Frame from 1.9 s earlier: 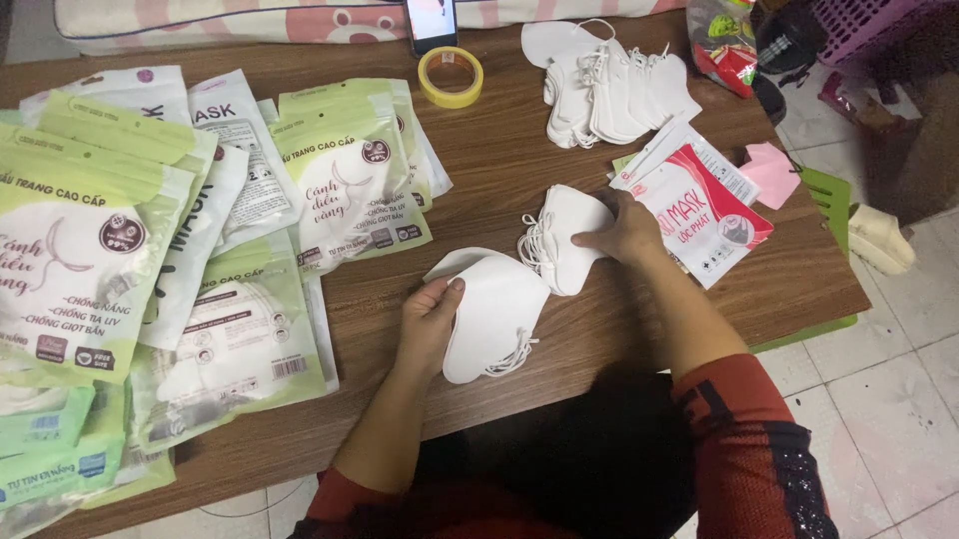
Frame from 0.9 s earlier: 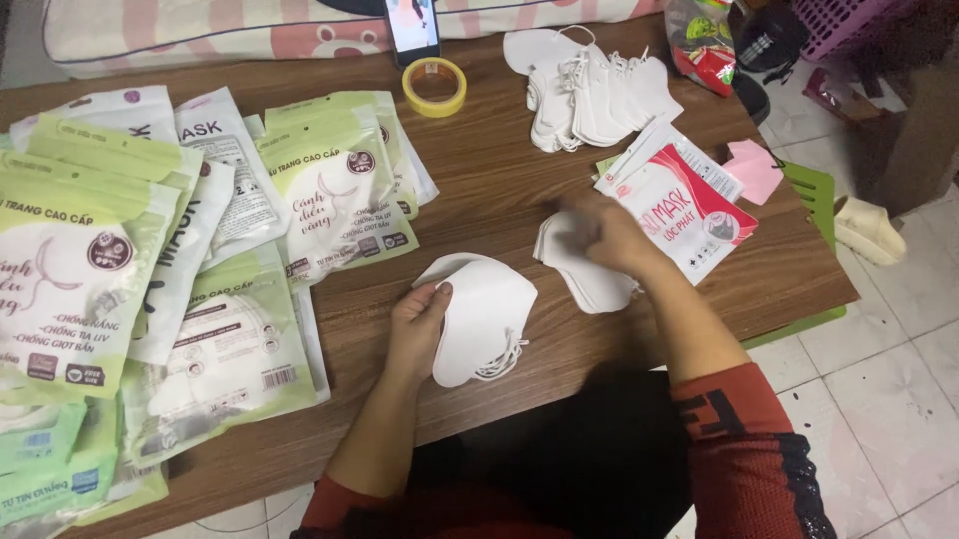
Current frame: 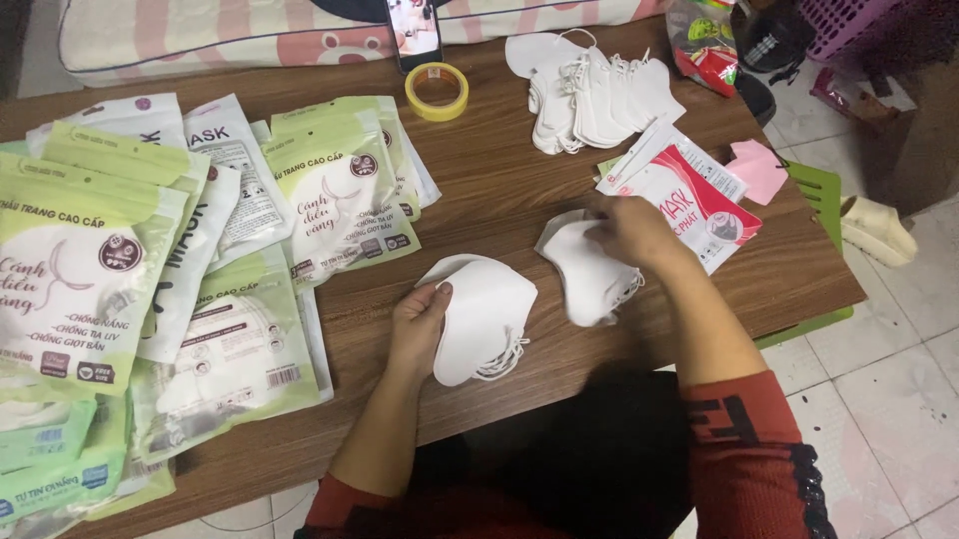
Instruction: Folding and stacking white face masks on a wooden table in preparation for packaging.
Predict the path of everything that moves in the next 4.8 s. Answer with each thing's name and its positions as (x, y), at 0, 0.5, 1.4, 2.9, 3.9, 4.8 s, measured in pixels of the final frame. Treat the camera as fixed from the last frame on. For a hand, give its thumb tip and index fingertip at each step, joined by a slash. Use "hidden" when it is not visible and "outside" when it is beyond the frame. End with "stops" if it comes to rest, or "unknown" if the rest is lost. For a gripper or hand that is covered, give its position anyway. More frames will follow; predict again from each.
stack of white face masks: (481, 317) (454, 320) (475, 320) (489, 319) stops
white face mask: (593, 269) (515, 312) (483, 318) (495, 323) (494, 324) hidden
white face mask: hidden hidden hidden (590, 269) (570, 252) (498, 323)
left hand: (445, 287)/(453, 283) (449, 284)/(455, 283) (447, 285)/(455, 282) (464, 299)/(473, 285) (459, 288)/(466, 283) (459, 286)/(467, 290)
right hand: (592, 237)/(591, 219) (517, 266)/(516, 260) (488, 278)/(493, 277) (572, 265)/(588, 225) (578, 227)/(578, 218) (548, 248)/(549, 231)

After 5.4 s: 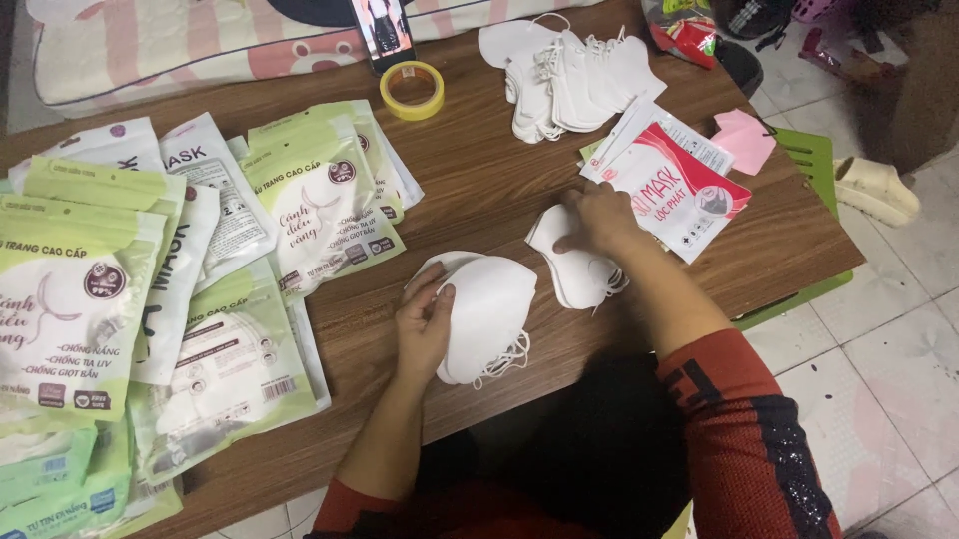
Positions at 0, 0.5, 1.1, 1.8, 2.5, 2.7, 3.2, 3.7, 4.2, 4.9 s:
stack of white face masks: (482, 316) (474, 310) (469, 316) (469, 316) (568, 264) (573, 253) hidden hidden hidden hidden
white face mask: (578, 258) (568, 218) (484, 304) (339, 317) (440, 310) (464, 305) (465, 306) (444, 311) hidden hidden
white face mask: hidden hidden hidden hidden hidden hidden (578, 258) (503, 306) (480, 312) (472, 307)
left hand: (449, 286)/(453, 278) (417, 280)/(430, 275) (432, 282)/(447, 279) (344, 297)/(373, 258) (407, 285)/(415, 280) (417, 283)/(430, 280) (425, 283)/(438, 283) (433, 286)/(443, 285) (443, 288)/(450, 286) (434, 284)/(443, 281)
right hand: (557, 247)/(566, 202) (588, 181)/(587, 171) (485, 256)/(486, 250) (465, 307)/(489, 250) (565, 262)/(570, 209) (588, 244)/(597, 192) (593, 233)/(587, 202) (504, 266)/(499, 259) (479, 277)/(483, 272) (564, 251)/(569, 210)

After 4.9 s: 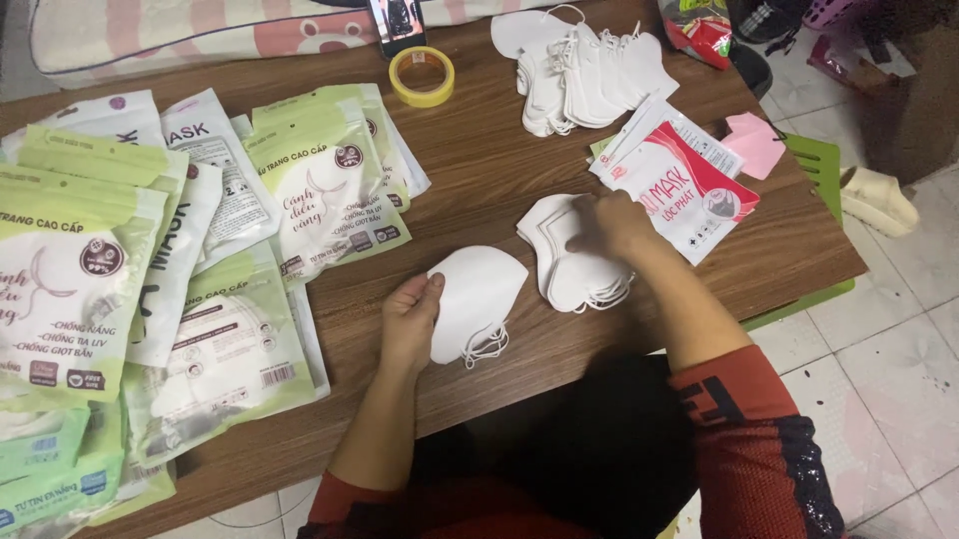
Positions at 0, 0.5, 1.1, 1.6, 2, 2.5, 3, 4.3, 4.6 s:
white face mask: (477, 301) (473, 300) (459, 288) hidden hidden hidden hidden hidden hidden
white face mask: (581, 259) (580, 257) (528, 296) (489, 310) (479, 307) (475, 303) (467, 298) hidden hidden
white face mask: hidden hidden hidden hidden hidden (582, 256) (567, 265) (482, 307) (483, 308)
right hand: (569, 248)/(576, 207) (582, 234)/(580, 210) (533, 257)/(529, 244) (486, 277)/(487, 267) (498, 251)/(499, 241) (575, 252)/(580, 209) (569, 242)/(565, 229) (574, 243)/(578, 207) (581, 249)/(580, 209)

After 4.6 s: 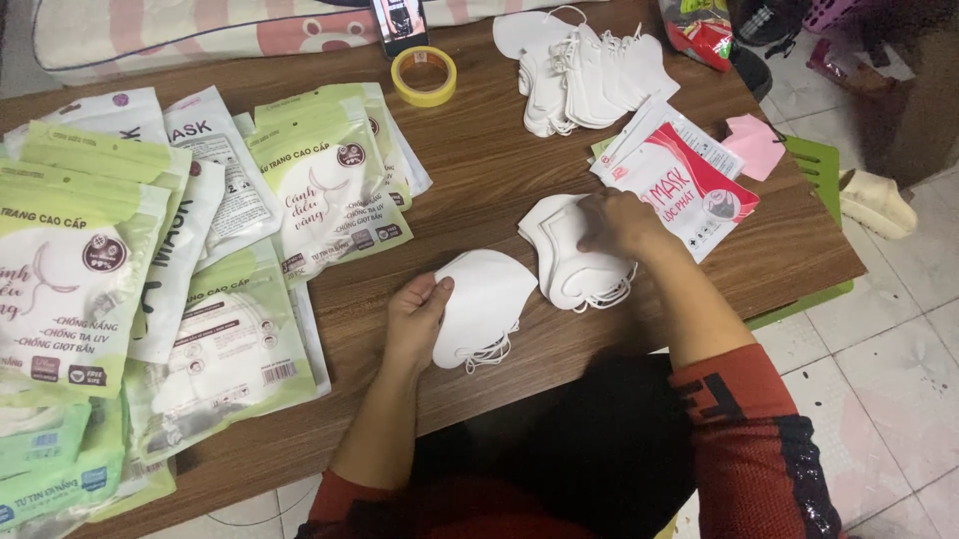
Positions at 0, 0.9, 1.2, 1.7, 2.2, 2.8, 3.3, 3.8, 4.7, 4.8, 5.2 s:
white face mask with valve: (583, 256) (506, 306) (490, 309) (482, 308) (482, 306) (483, 306) (483, 307) (481, 305) hidden hidden hidden
white face mask: hidden hidden hidden hidden (580, 254) (580, 254) (580, 254) (582, 256) (492, 309) (491, 309) (481, 301)
right hand: (580, 248)/(579, 208) (499, 278)/(496, 267) (489, 273)/(491, 267) (499, 248)/(497, 245) (576, 244)/(578, 209) (577, 245)/(583, 205) (576, 244)/(581, 202) (582, 236)/(588, 204) (492, 275)/(492, 267) (487, 277)/(487, 269) (565, 234)/(561, 205)

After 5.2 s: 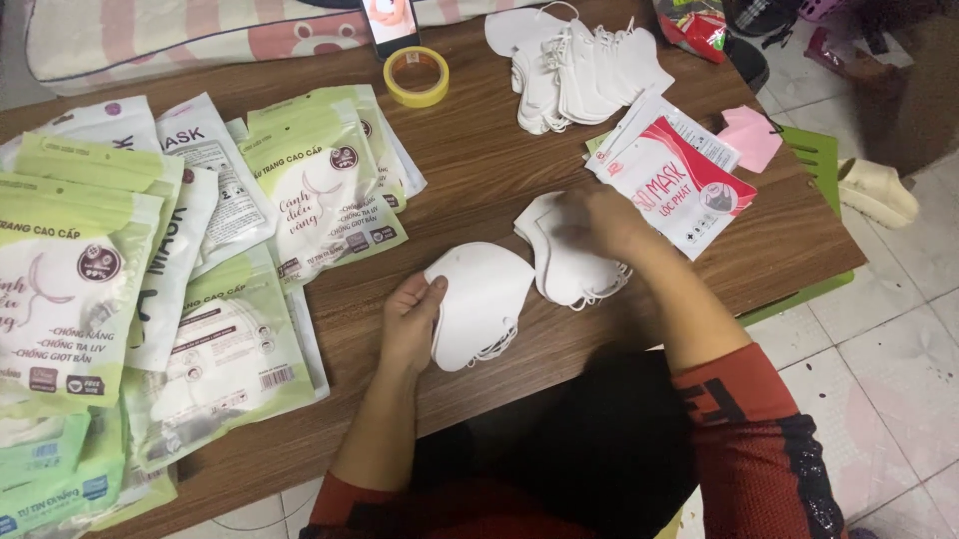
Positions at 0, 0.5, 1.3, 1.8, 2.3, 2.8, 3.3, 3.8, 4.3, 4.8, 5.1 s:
white face mask: hidden (578, 255) (579, 255) (578, 255) (553, 227) (487, 303) (481, 307) (483, 310) (475, 304) (469, 303) hidden
white face mask: hidden hidden hidden hidden hidden hidden hidden (572, 248) (566, 234) (545, 215) (487, 288)
left hand: (444, 279)/(448, 272) (446, 280)/(448, 273) (446, 278)/(448, 271) (444, 279)/(446, 272) (436, 277)/(437, 271) (448, 281)/(449, 271) (452, 286)/(432, 253) (459, 291)/(455, 276) (449, 285)/(445, 271) (437, 276)/(438, 268) (432, 274)/(442, 273)
right hand: (563, 233)/(558, 204) (570, 253)/(579, 199) (575, 254)/(584, 202) (575, 250)/(584, 203) (569, 209)/(569, 193) (489, 263)/(488, 256) (491, 268)/(491, 256) (574, 258)/(585, 196) (565, 233)/(581, 180) (566, 189)/(567, 182) (501, 242)/(496, 243)

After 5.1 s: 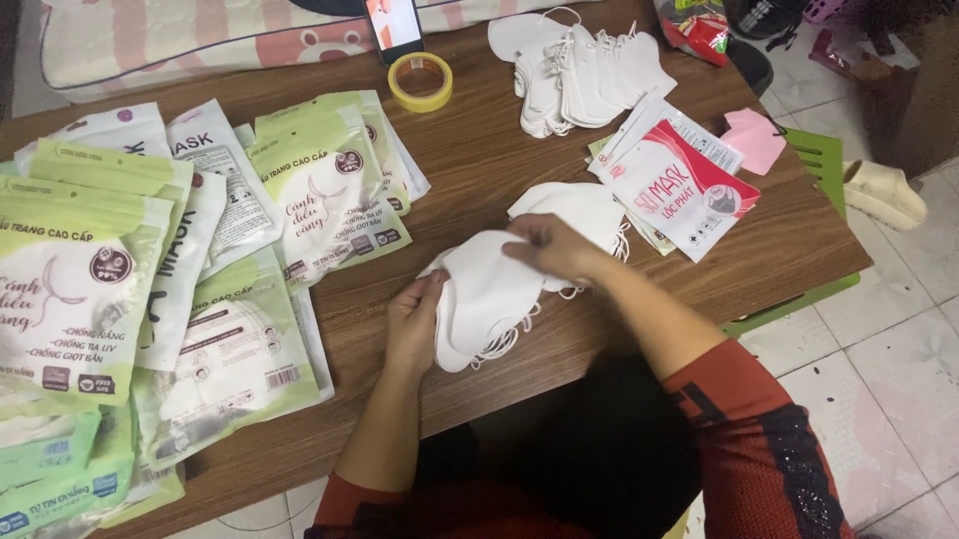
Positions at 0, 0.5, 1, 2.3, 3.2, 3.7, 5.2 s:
white face mask: (491, 289) (478, 309) (478, 310) hidden hidden hidden hidden
white face mask with valve: hidden (568, 240) (572, 239) (482, 305) (477, 308) (472, 306) hidden
white face mask: hidden hidden hidden hidden (567, 239) (546, 210) (478, 310)
left hand: (437, 275)/(447, 274) (442, 276)/(450, 276) (441, 278)/(449, 280) (439, 272)/(452, 273) (437, 275)/(448, 274) (431, 275)/(442, 273) (458, 301)/(459, 279)
right hand: (505, 244)/(500, 245) (563, 222)/(569, 187) (575, 232)/(588, 188) (494, 255)/(495, 250) (573, 229)/(587, 183) (572, 185)/(575, 178) (562, 229)/(584, 184)

